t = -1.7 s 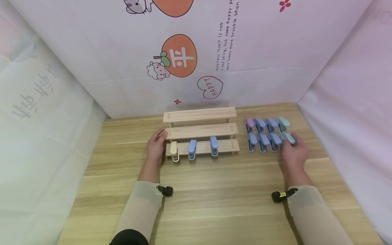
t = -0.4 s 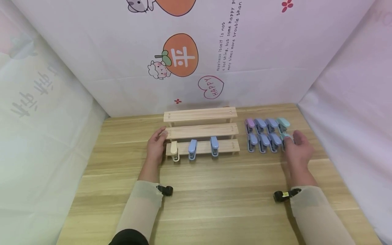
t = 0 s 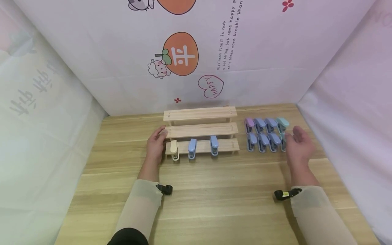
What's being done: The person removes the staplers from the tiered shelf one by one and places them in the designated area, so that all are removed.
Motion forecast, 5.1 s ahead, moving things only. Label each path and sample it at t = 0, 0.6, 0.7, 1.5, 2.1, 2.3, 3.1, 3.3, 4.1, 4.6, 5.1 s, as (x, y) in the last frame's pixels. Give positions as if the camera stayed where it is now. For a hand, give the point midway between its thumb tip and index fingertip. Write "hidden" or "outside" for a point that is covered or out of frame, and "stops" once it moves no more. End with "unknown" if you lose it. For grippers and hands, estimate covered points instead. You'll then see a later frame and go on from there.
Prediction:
blue stapler: (214, 145) (214, 145) (214, 145) (214, 145) (214, 145) (214, 145) (214, 143) (214, 143) (214, 143) (218, 143) (227, 146)
right hand: (295, 130) (285, 131) (283, 131) (258, 134) (239, 136) (238, 136) (217, 141) (217, 141) (218, 141) (223, 142) (232, 145)

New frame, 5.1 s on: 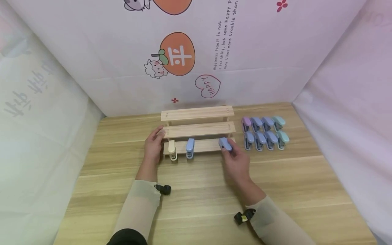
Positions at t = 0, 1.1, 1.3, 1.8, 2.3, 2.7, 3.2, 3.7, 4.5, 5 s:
blue stapler: (225, 145) (248, 154) (249, 155) stops
right hand: (230, 144) (253, 153) (254, 154) (255, 156) (256, 156) (257, 155) (260, 151) (258, 147) (237, 146) (217, 144)

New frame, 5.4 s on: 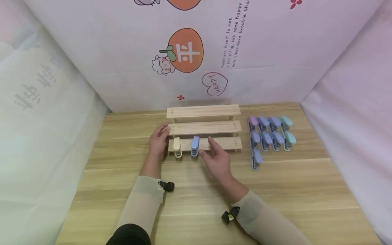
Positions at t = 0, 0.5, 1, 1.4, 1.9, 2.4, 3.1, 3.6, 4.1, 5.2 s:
blue stapler: (195, 146) (195, 145) (195, 144) (196, 143) (196, 142) (205, 143) (218, 142) (233, 142) (252, 143) (270, 151)
right hand: (208, 144) (200, 142) (197, 140) (199, 140) (199, 140) (209, 142) (222, 141) (238, 141) (256, 141) (276, 149)

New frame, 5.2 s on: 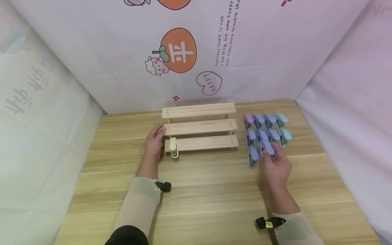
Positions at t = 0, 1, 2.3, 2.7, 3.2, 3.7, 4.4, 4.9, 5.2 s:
right hand: (272, 146) (272, 151) (275, 144) (263, 141) (243, 138) (222, 137) (196, 140) (185, 143) (180, 144)

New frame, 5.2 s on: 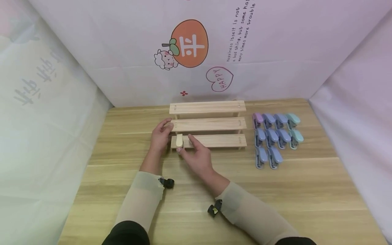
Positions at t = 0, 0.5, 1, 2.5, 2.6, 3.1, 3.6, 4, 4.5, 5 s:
cream stapler: (179, 142) (180, 142) (179, 141) (201, 136) (203, 135) (215, 134) (229, 132) (241, 130) (257, 129) (275, 131)
right hand: (188, 142) (181, 141) (182, 139) (204, 134) (206, 133) (220, 132) (234, 131) (246, 129) (261, 127) (280, 129)

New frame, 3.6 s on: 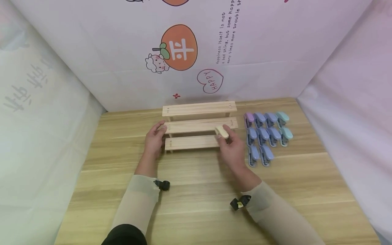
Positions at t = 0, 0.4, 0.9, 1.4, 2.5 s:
cream stapler: (221, 132) (232, 130) (248, 127) (265, 129) (283, 153)
right hand: (225, 130) (237, 128) (251, 125) (269, 127) (287, 150)

